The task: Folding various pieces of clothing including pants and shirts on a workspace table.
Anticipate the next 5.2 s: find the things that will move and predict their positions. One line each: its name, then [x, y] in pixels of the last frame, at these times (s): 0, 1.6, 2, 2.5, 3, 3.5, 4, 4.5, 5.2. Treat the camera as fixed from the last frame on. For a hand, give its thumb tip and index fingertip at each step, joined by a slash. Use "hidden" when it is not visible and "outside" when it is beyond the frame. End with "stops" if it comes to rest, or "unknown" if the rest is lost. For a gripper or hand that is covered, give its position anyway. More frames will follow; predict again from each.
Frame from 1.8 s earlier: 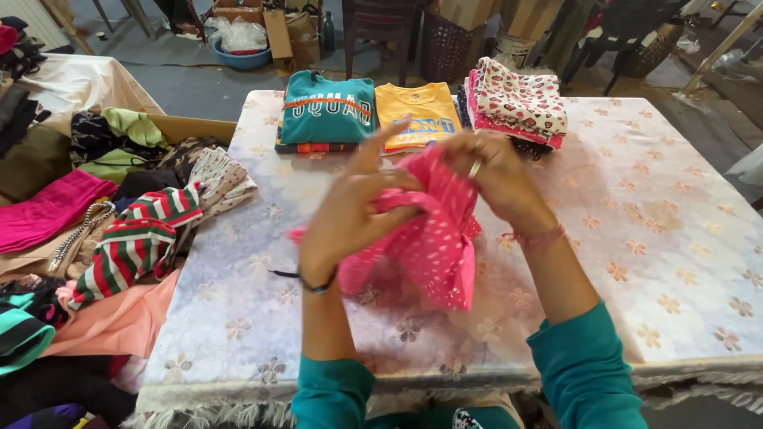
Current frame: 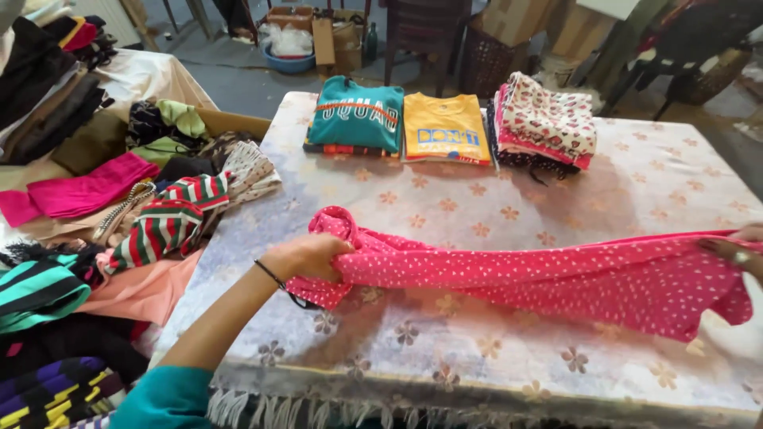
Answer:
pink polka-dot pants: [525, 274] [462, 239] [461, 218] [453, 231] [469, 231] [451, 234] [457, 234] [445, 235] [456, 249]
left hand: [334, 272]/[346, 257] [305, 165]/[313, 150] [330, 193]/[321, 181] [368, 251]/[367, 236] [332, 231]/[333, 221] [358, 264]/[352, 252] [396, 255]/[396, 242] [373, 223]/[359, 203] [285, 220]/[278, 220]

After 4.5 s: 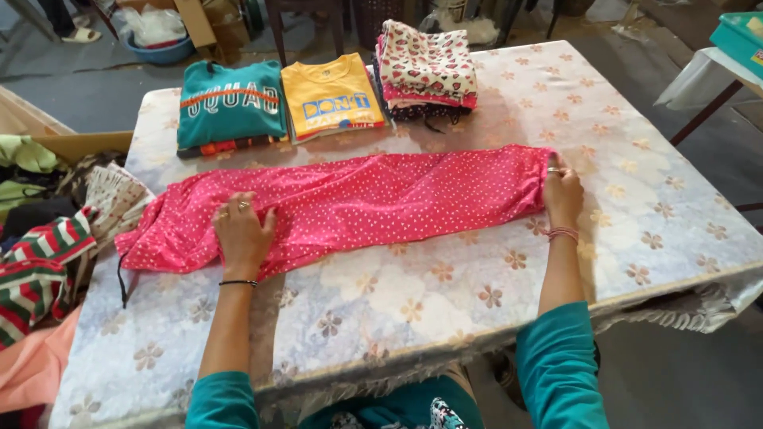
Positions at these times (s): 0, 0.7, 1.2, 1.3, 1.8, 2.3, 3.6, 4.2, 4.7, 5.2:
pink polka-dot pants: [352, 205] [365, 216] [362, 225] [362, 223] [336, 225] [314, 224] [335, 232] [339, 231] [347, 237] [336, 218]
left hand: [272, 211]/[251, 194] [176, 231]/[168, 233] [326, 230]/[319, 216] [341, 240]/[337, 231] [385, 206]/[379, 195] [389, 225]/[386, 214] [376, 279]/[373, 270] [376, 270]/[373, 264] [368, 223]/[353, 216] [374, 253]/[368, 249]
right hand: [551, 161]/[557, 174] [571, 180]/[583, 175] [477, 186]/[475, 176] [460, 195]/[454, 183] [456, 197]/[452, 179] [478, 200]/[471, 184] [510, 189]/[515, 187] [552, 163]/[561, 162] [574, 166]/[582, 163] [541, 182]/[536, 178]

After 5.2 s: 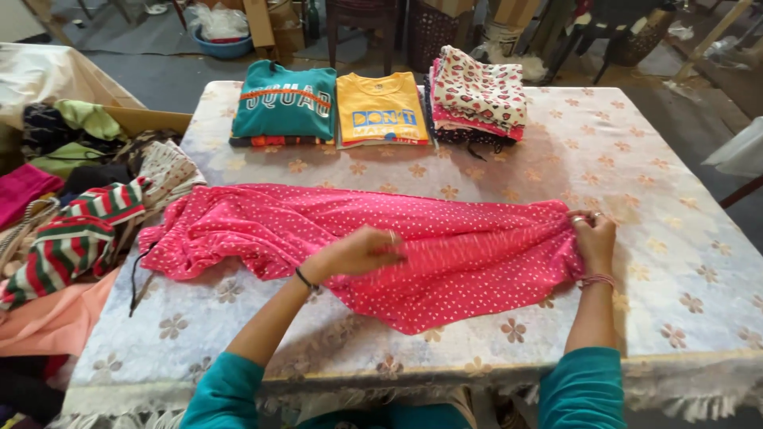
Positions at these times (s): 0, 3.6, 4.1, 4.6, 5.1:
pink polka-dot pants: [364, 226] [405, 256] [405, 234] [439, 240] [414, 241]
left hand: [400, 267]/[394, 262] [200, 246]/[192, 229] [64, 214]/[62, 200] [150, 189]/[127, 176] [193, 225]/[186, 236]
right hand: [575, 222]/[570, 217] [630, 219]/[614, 218] unknown

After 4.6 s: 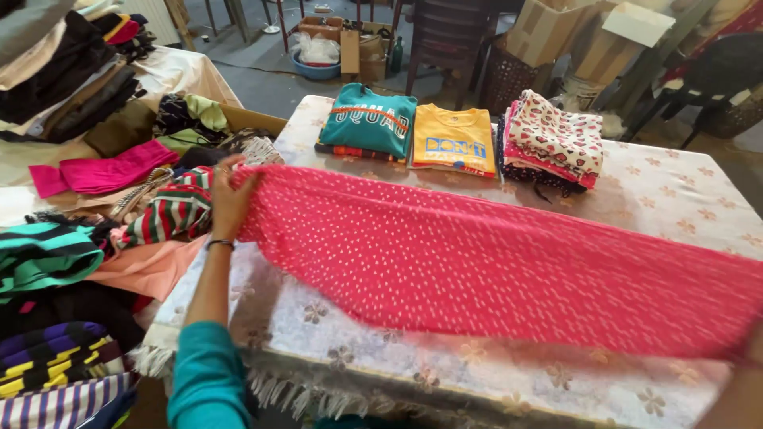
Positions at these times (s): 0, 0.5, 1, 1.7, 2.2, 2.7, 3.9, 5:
pink polka-dot pants: [495, 268] [467, 266] [460, 264] [449, 263] [447, 282] [450, 291] [457, 283] [442, 260]
left hand: [253, 174]/[239, 160] [273, 213]/[264, 221] [342, 253]/[330, 238] [348, 270]/[354, 257] [338, 313]/[348, 289] [414, 275]/[416, 249] [378, 207]/[372, 201] [493, 337]/[511, 310]
right hand: [737, 279]/[738, 293] [681, 288]/[693, 306] [680, 293]/[705, 307] [675, 321]/[683, 334] [713, 360]/[713, 361] [560, 300]/[580, 281] [727, 295]/[739, 302] [650, 263]/[655, 261]

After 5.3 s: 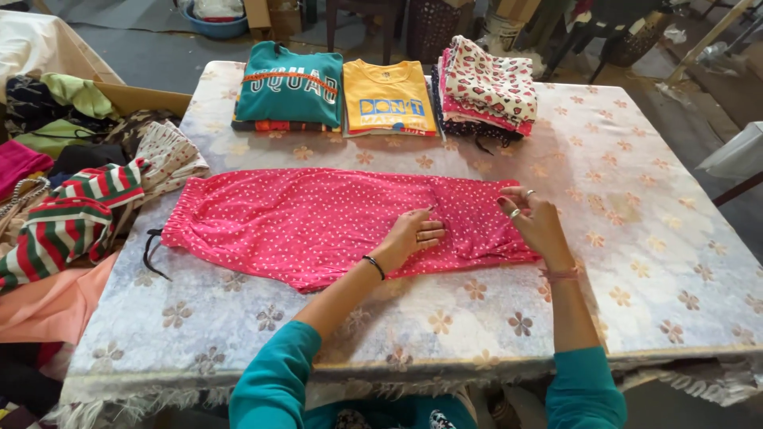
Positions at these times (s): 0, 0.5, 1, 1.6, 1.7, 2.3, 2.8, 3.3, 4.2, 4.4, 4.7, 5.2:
pink polka-dot pants: [352, 224] [358, 226] [350, 221] [349, 221] [344, 215] [350, 220] [341, 219] [343, 221] [346, 220] [344, 224] [339, 221] [332, 222]
left hand: [424, 207]/[434, 213] [467, 220]/[439, 196] [450, 203]/[422, 184] [449, 195]/[450, 167] [462, 201]/[468, 177] [424, 182]/[425, 179] [441, 190]/[429, 192] [441, 182]/[430, 185] [449, 216]/[423, 171] [449, 228]/[416, 187] [447, 195]/[447, 187] [460, 219]/[460, 191]
right hand: [504, 202]/[502, 194] [525, 199]/[534, 198] [491, 207]/[504, 178] [484, 200]/[487, 176] [482, 203]/[477, 184] [530, 203]/[541, 185] [515, 199]/[518, 192] [519, 200]/[522, 192] [514, 211]/[527, 197] [517, 215]/[524, 206] [498, 203]/[508, 187] [487, 214]/[502, 183]

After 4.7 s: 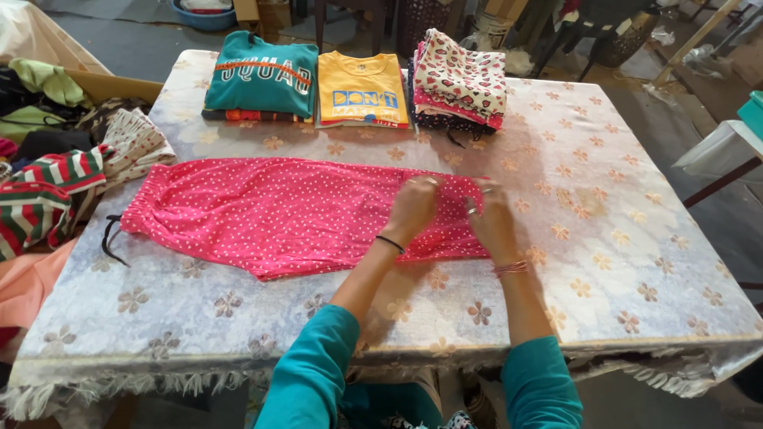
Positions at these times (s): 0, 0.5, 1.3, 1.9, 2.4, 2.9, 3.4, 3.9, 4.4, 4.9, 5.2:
pink polka-dot pants: [312, 214] [306, 215] [298, 229] [306, 222] [321, 214] [318, 211] [334, 211] [324, 214] [318, 214] [299, 210] [259, 209]
left hand: [423, 189]/[423, 181] [436, 214]/[437, 186] [286, 304]/[289, 254] [249, 289]/[250, 277] [261, 242]/[263, 245] [263, 231]/[256, 227] [190, 193]/[185, 202] [295, 241]/[281, 206] [278, 229]/[256, 196] [281, 213]/[286, 199] [245, 187]/[277, 194]
right hand: [473, 198]/[484, 181] [462, 209]/[478, 178] [453, 218]/[463, 194] [292, 293]/[286, 265] [325, 266]/[331, 252] [335, 255]/[316, 230] [302, 284]/[301, 239] [307, 284]/[306, 243] [477, 220]/[509, 218] [424, 175]/[435, 165] [245, 235]/[254, 225]

